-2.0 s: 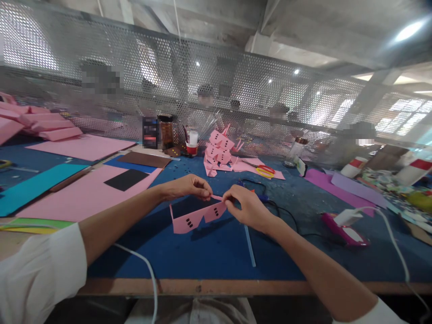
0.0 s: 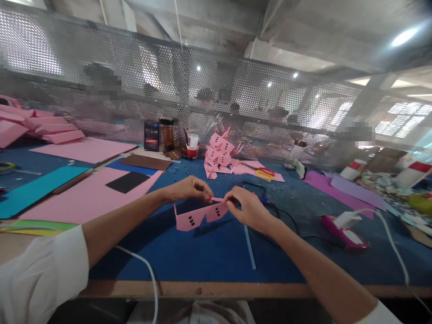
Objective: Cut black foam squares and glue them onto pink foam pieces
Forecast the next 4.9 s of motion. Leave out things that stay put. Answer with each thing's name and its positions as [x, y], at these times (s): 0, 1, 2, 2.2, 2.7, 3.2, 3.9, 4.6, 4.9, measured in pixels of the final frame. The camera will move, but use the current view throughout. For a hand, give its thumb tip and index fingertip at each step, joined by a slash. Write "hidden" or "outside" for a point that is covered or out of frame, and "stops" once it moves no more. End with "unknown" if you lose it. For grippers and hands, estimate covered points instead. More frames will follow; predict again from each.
pink foam glasses with black squares: [202, 214] [202, 216] [202, 215] [202, 214] [200, 218] [200, 217] [209, 201] [213, 199] [221, 179]
left hand: [210, 200]/[213, 200] [212, 197]/[210, 200] [210, 197]/[213, 198] [211, 199]/[213, 199] [210, 198]/[211, 200] [211, 198]/[210, 201] [192, 182]/[194, 185] [191, 186]/[196, 183] [187, 179]/[191, 178]
right hand: [231, 202]/[227, 203] [230, 202]/[226, 204] [231, 202]/[226, 203] [230, 202]/[226, 204] [229, 204]/[224, 205] [229, 203]/[225, 205] [236, 196]/[231, 196] [237, 194]/[232, 194] [244, 181]/[240, 181]

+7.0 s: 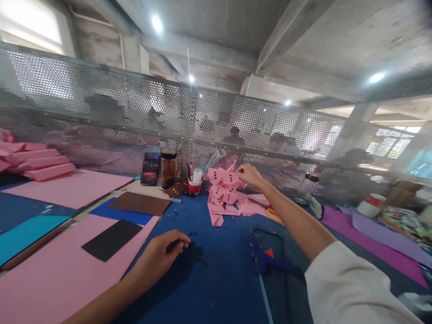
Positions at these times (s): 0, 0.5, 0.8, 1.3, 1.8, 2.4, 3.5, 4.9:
clear jar of brown tea: [168, 171] [168, 171] [168, 171] [168, 171] [168, 171] [166, 173] [163, 163] [133, 256]
black jar lid with tan top: [169, 155] [169, 155] [169, 155] [169, 155] [169, 155] [166, 154] [164, 142] [110, 215]
left hand: [184, 242]/[190, 245] [184, 242]/[190, 245] [183, 243]/[190, 245] [181, 240]/[190, 243] [158, 214]/[165, 212] [143, 217]/[152, 214] [136, 210]/[141, 204] [143, 290]/[145, 243]
right hand: [236, 175]/[237, 171] [236, 179]/[237, 175] [236, 179]/[238, 175] [239, 176]/[237, 175] [176, 162]/[185, 159] [154, 156]/[174, 150] [154, 149]/[170, 135] [79, 272]/[78, 197]

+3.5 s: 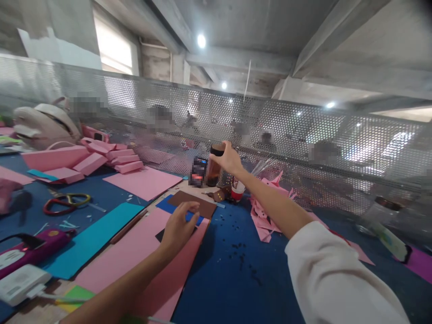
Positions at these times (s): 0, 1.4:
clear jar of brown tea: [214, 167] [212, 262]
black jar lid with tan top: [218, 148] [227, 229]
left hand: [197, 211]/[200, 205] [229, 300]/[220, 250]
right hand: [211, 155]/[224, 142] [229, 285]/[209, 208]

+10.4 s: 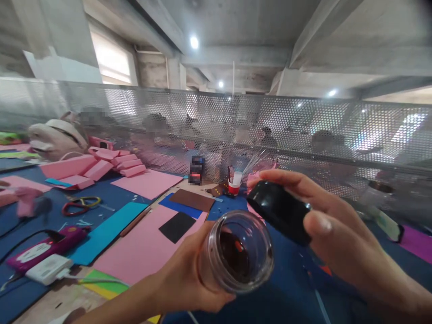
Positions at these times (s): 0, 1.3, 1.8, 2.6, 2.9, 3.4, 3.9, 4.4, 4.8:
clear jar of brown tea: [233, 255] [218, 247] [211, 236] [210, 172] [207, 169] [211, 172] stops
black jar lid with tan top: [280, 212] [235, 220] [223, 205] [218, 151] [211, 153] [213, 158] stops
left hand: [232, 298]/[235, 237] [228, 288]/[226, 245] [226, 271]/[225, 222] [212, 244]/[216, 222] [212, 246]/[219, 226] [212, 247]/[221, 229] [212, 245]/[220, 228] [211, 240]/[218, 231] [188, 233]/[183, 213]
right hand: [300, 218]/[266, 176] [230, 241]/[210, 192] [220, 244]/[209, 184] [211, 159]/[220, 147] [205, 160]/[215, 149] [207, 164]/[217, 155] [206, 162]/[218, 154] [205, 160]/[212, 151] [199, 203]/[200, 198]

